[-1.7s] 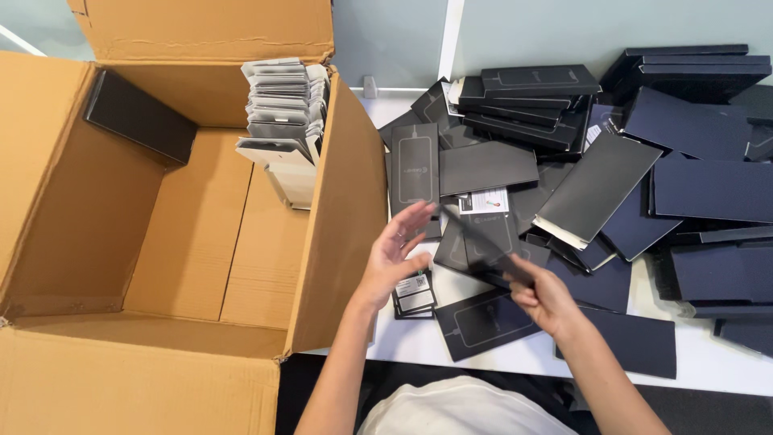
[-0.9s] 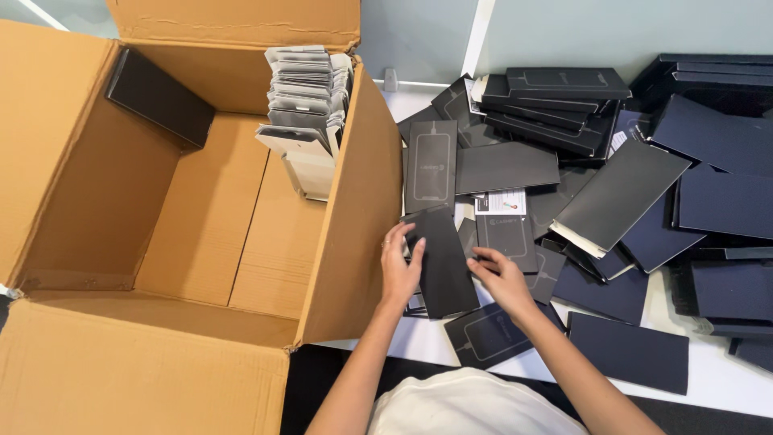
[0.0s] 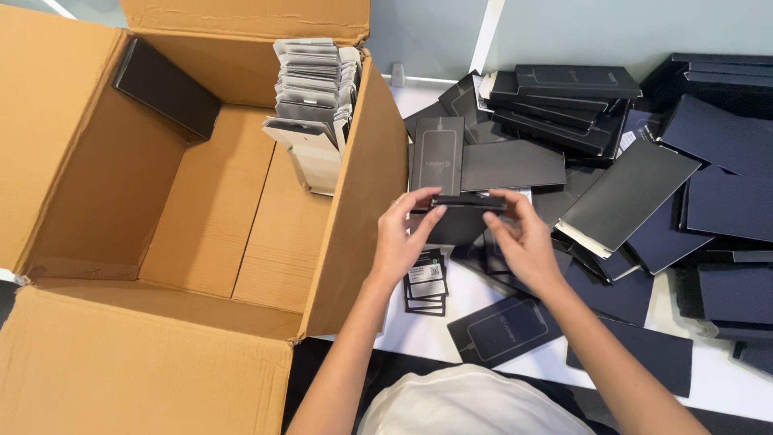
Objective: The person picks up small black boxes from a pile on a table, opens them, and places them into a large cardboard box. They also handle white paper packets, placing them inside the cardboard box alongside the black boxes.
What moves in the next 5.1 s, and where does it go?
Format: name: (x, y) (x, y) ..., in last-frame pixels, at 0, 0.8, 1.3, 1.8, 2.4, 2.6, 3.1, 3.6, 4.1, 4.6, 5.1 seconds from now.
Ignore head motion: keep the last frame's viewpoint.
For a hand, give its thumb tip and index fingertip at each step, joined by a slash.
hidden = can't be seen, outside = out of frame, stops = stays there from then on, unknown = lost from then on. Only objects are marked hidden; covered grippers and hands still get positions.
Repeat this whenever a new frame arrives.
small black box: (459, 217) (441, 230) (439, 235) (449, 233) (450, 255) (450, 254) (449, 238) (444, 236) (437, 233) (438, 235) (372, 190)
left hand: (440, 211)/(438, 191) (432, 232)/(428, 215) (439, 238)/(435, 222) (432, 235)/(430, 221) (441, 250)/(444, 248) (441, 248)/(444, 247) (438, 242)/(440, 232) (432, 239)/(433, 223) (423, 237)/(424, 220) (427, 251)/(425, 226) (355, 222)/(346, 193)
right hand: (488, 217)/(491, 194) (470, 226)/(470, 217) (463, 233)/(470, 225) (462, 244)/(469, 222) (473, 275)/(478, 247) (475, 272)/(483, 245) (472, 247)/(478, 230) (476, 235)/(468, 222) (464, 230)/(459, 219) (462, 236)/(465, 223) (424, 184)/(419, 167)

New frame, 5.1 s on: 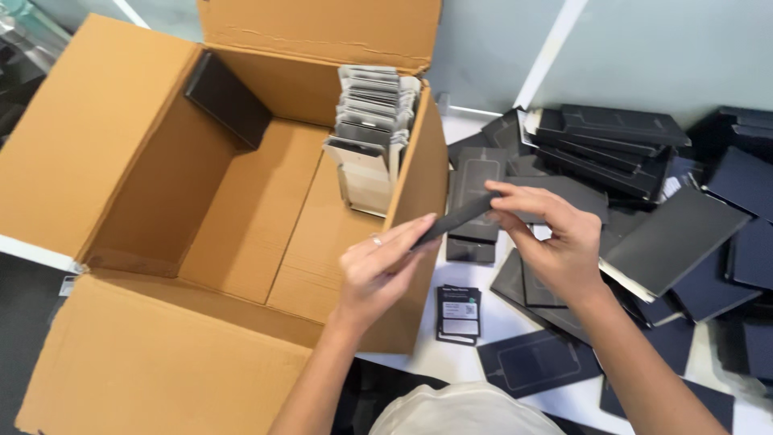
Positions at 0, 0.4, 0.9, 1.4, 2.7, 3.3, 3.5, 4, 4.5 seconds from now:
small black box: (460, 217) (198, 118) (215, 111) (220, 97) stops
left hand: (426, 244)/(424, 217) (170, 161)/(126, 140) (201, 107)/(174, 94) (223, 114)/(204, 118) (246, 115)/(210, 135) (430, 210)/(416, 188) (507, 273)/(492, 251) (526, 400)/(529, 332) (536, 405)/(553, 325)
right hand: (496, 214)/(496, 198) (363, 203)/(354, 184) (339, 203)/(340, 197) (333, 189)/(335, 184) (344, 171)/(346, 169) (463, 247)/(462, 240) (536, 303)/(540, 293) (578, 365)/(594, 356) (569, 359)/(590, 347)

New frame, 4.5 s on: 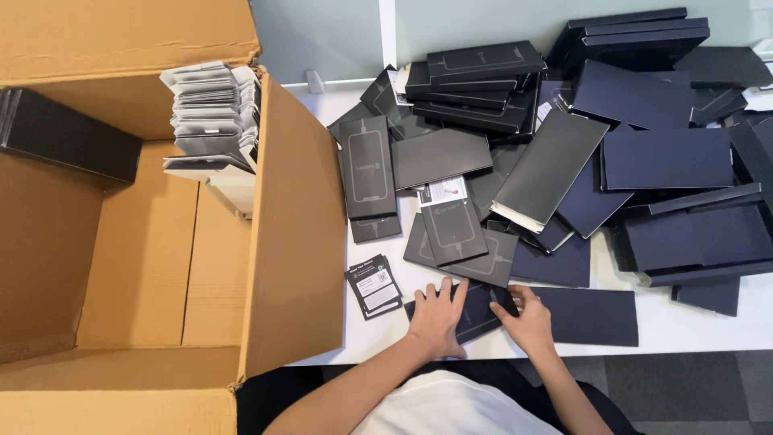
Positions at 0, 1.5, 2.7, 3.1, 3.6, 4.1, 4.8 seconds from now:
small black box: (475, 311) (447, 266) (437, 288) (445, 296) stops
left hand: (460, 359)/(462, 279) (391, 249)/(392, 259) (428, 299)/(427, 286) (430, 310)/(430, 293) (437, 308)/(437, 289) (438, 304)/(439, 284) (427, 310)/(433, 295)
right hand: (492, 304)/(511, 288) (502, 287)/(492, 291) (452, 301)/(443, 279) (455, 308)/(448, 286) (457, 299)/(450, 283) (458, 294)/(454, 284) (458, 309)/(454, 287)

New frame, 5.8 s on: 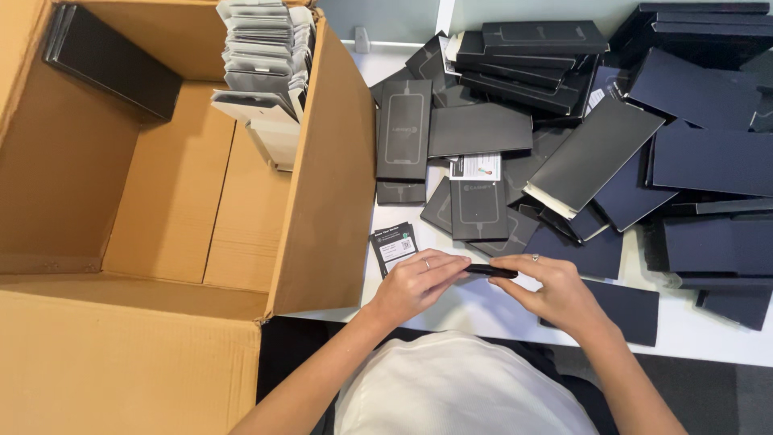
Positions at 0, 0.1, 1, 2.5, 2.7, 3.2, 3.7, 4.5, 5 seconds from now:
small black box: (483, 269) (482, 274) (482, 280) (478, 268) (477, 266) (472, 265) (479, 291) (475, 264) (482, 262)
left hand: (462, 280)/(466, 261) (464, 284)/(465, 263) (462, 294)/(462, 267) (441, 275)/(459, 251) (441, 273)/(459, 250) (436, 269)/(456, 248) (449, 303)/(459, 282) (452, 275)/(461, 259) (456, 272)/(460, 251)
right hand: (495, 285)/(494, 261) (496, 288)/(492, 266) (496, 280)/(509, 263) (518, 285)/(481, 290) (513, 287)/(485, 298) (516, 282)/(477, 273) (522, 300)/(492, 288) (526, 263)/(508, 259) (518, 269)/(519, 258)

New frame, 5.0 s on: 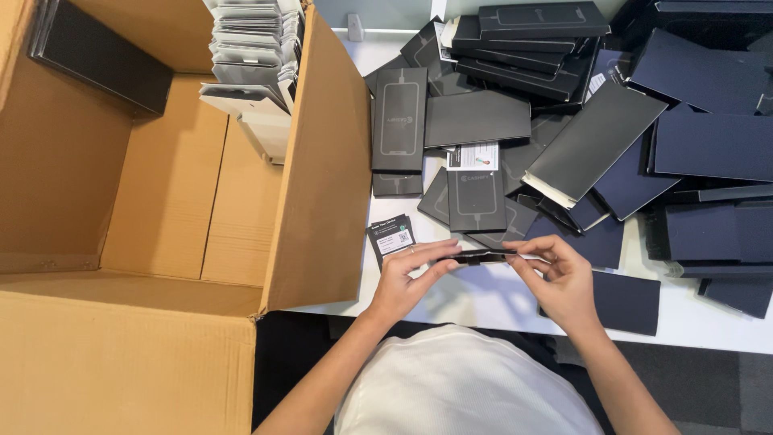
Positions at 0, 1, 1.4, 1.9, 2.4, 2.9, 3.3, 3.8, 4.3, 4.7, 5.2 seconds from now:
left hand: (452, 267)/(455, 246) (450, 268)/(454, 253) (451, 272)/(456, 253) (453, 274)/(454, 254) (451, 271)/(453, 253) (450, 261)/(452, 247) (453, 259)/(456, 246) (460, 270)/(454, 227) (456, 271)/(458, 237) (458, 274)/(459, 232) (462, 264)/(465, 250)
right hand: (515, 262)/(516, 251) (505, 265)/(502, 253) (504, 264)/(501, 251) (505, 266)/(498, 251) (495, 276)/(495, 252) (497, 275)/(502, 258) (494, 274)/(504, 266) (494, 272)/(508, 248) (505, 261)/(498, 251) stops

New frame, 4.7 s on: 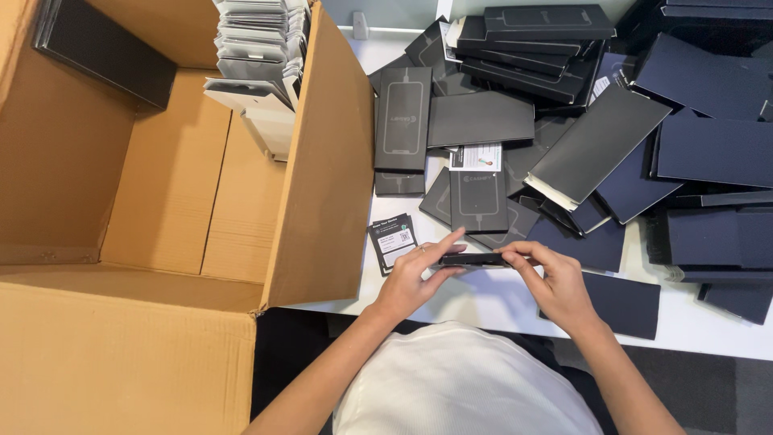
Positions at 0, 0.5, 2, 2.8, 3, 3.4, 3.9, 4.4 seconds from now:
small black box: (472, 260) (480, 256) (447, 201) (52, 71) (102, 70) (127, 59) stops
left hand: (461, 274)/(463, 231) (465, 264)/(469, 250) (406, 219)/(402, 184) outside (56, 70)/(6, 47) (83, 55)/(38, 39) (88, 44)/outside (68, 37)/(30, 9)
right hand: (510, 257)/(504, 249) (507, 262)/(506, 251) (491, 181)/(493, 170) (238, 91)/(225, 35) (227, 75)/(214, 21) (228, 73)/(218, 27) (231, 78)/(227, 35) (334, 136)/(336, 115)

